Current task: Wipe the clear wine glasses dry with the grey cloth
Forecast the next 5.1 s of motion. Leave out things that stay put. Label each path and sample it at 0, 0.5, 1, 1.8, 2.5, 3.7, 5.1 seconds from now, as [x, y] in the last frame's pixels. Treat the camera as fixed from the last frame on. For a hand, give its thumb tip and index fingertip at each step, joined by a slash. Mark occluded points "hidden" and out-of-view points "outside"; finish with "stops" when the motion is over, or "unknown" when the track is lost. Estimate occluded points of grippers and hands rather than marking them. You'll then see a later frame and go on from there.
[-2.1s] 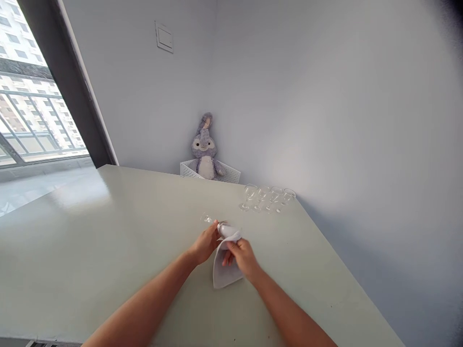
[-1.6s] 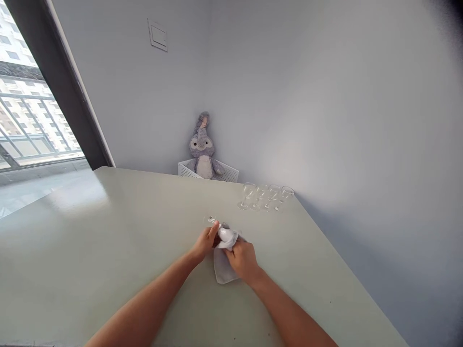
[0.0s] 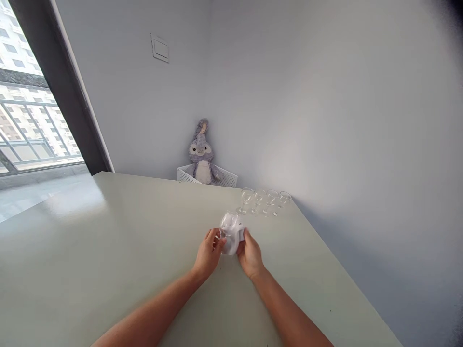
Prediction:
grey cloth: [227, 245] [223, 258] [220, 252] [215, 288] [215, 288] [216, 245] [147, 260]
clear wine glass: [229, 229] [216, 228] [210, 225] [232, 228] [257, 210] [252, 207] [252, 207]
left hand: [224, 239]/[226, 235] [224, 237]/[223, 225] [216, 231]/[210, 219] [227, 243]/[222, 223] [226, 248]/[229, 241] [206, 232]/[209, 228] [252, 328]/[243, 315]

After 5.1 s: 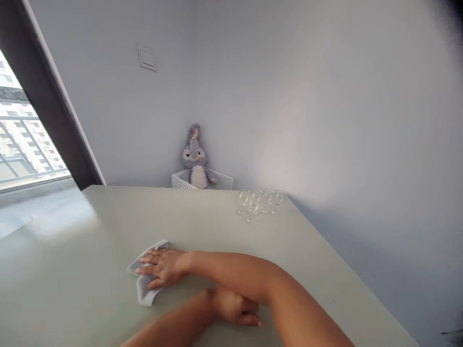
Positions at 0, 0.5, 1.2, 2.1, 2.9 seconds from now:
grey cloth: [148, 273] [273, 247] [239, 287] [231, 292] [231, 292]
clear wine glass: [250, 209] [250, 209] [250, 209] [233, 219] [200, 221]
clear wine glass: [242, 202] [242, 202] [242, 202] [242, 202] [212, 213]
left hand: [262, 329]/[252, 316] [260, 309]/[258, 306] [221, 235]/[225, 237] [203, 232]/[200, 225] [201, 232]/[203, 227]
right hand: [146, 291]/[137, 274] [276, 251]/[270, 239] [241, 302]/[232, 275] [240, 226]/[237, 216] [211, 223]/[210, 211]

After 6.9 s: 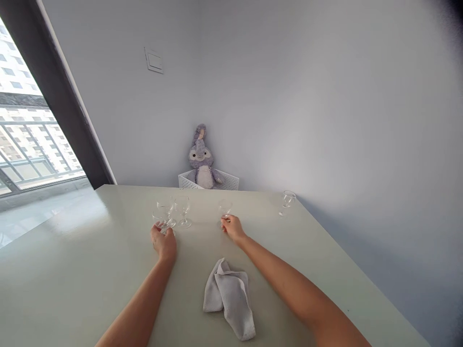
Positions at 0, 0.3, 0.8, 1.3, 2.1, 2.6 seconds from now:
clear wine glass: [226, 211] [192, 216] [179, 216] stops
clear wine glass: [287, 201] [287, 201] [287, 201] [287, 201] [231, 216] [169, 233]
left hand: [168, 229]/[161, 223] [167, 229]/[161, 223] [167, 231]/[159, 223] [166, 230]/[154, 223] [149, 233]/[134, 229] [141, 233]/[127, 232]
right hand: [221, 221]/[221, 218] [189, 229]/[189, 226] [178, 229]/[176, 226] [256, 217]/[258, 214] [228, 227]/[227, 223] [172, 248]/[170, 241]

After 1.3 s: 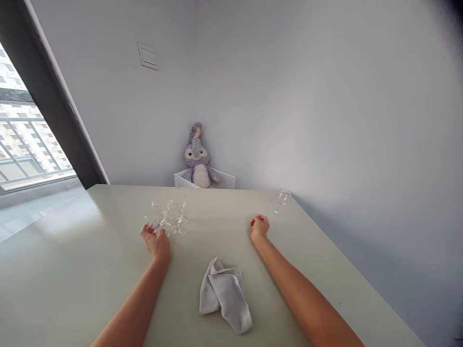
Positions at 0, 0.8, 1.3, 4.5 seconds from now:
grey cloth: [225, 294] [225, 294] [225, 294] [256, 256]
clear wine glass: [283, 200] [227, 214] [165, 233] [168, 235]
left hand: [161, 231]/[149, 224] [144, 233]/[127, 230] [135, 234]/[121, 233] [258, 235]/[256, 234]
right hand: [252, 216]/[253, 213] [224, 226]/[224, 222] [167, 248]/[165, 242] [252, 238]/[246, 225]

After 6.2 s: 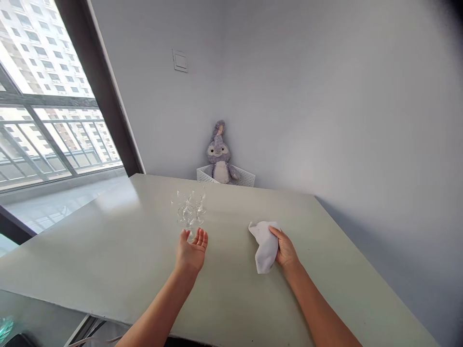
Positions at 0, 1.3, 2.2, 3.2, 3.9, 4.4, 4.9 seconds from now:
grey cloth: [265, 245] [242, 251] [242, 257] [241, 260] [246, 257] [240, 260] [245, 259]
clear wine glass: [190, 221] [234, 224] [243, 229] [243, 231] [247, 231] [242, 230] [243, 232]
left hand: [188, 230]/[190, 232] [235, 223]/[234, 219] [241, 228]/[245, 222] [236, 225]/[244, 224] [242, 232]/[245, 223] [237, 225]/[244, 226] [239, 224]/[244, 224]
right hand: [269, 227]/[268, 226] [239, 245]/[238, 224] [244, 241]/[241, 236] [243, 246]/[239, 241] [251, 237]/[246, 233] [245, 244]/[241, 237] [250, 246]/[241, 234]

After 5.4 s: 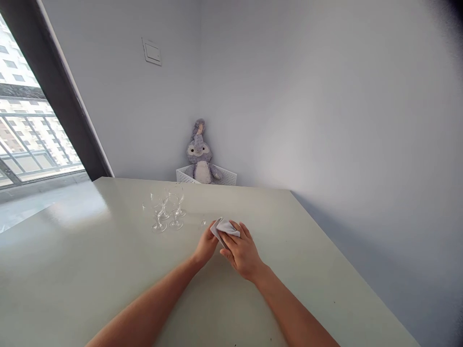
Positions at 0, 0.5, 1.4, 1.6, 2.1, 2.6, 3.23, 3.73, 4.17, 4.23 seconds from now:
grey cloth: [226, 230] [243, 237] [245, 241] [233, 250] [233, 251] [232, 247] [216, 285] stops
clear wine glass: [220, 229] [226, 231] [239, 225] [233, 220] [234, 216] [211, 221] [201, 216] [249, 205] [275, 201] [276, 202]
left hand: [223, 229]/[224, 223] [222, 230]/[226, 222] [227, 237]/[229, 240] [228, 239]/[234, 241] [223, 234]/[228, 226] [222, 228]/[214, 217] [214, 223]/[205, 210] [228, 247]/[227, 224] [225, 239]/[226, 225] [224, 238]/[225, 225]
right hand: [227, 245]/[222, 227] [244, 231]/[236, 219] [253, 222]/[244, 224] [236, 231]/[228, 231] [234, 233]/[234, 239] [238, 230]/[234, 230] [224, 245]/[228, 246] [245, 214]/[243, 214] [271, 207]/[270, 208] [272, 207]/[271, 208]

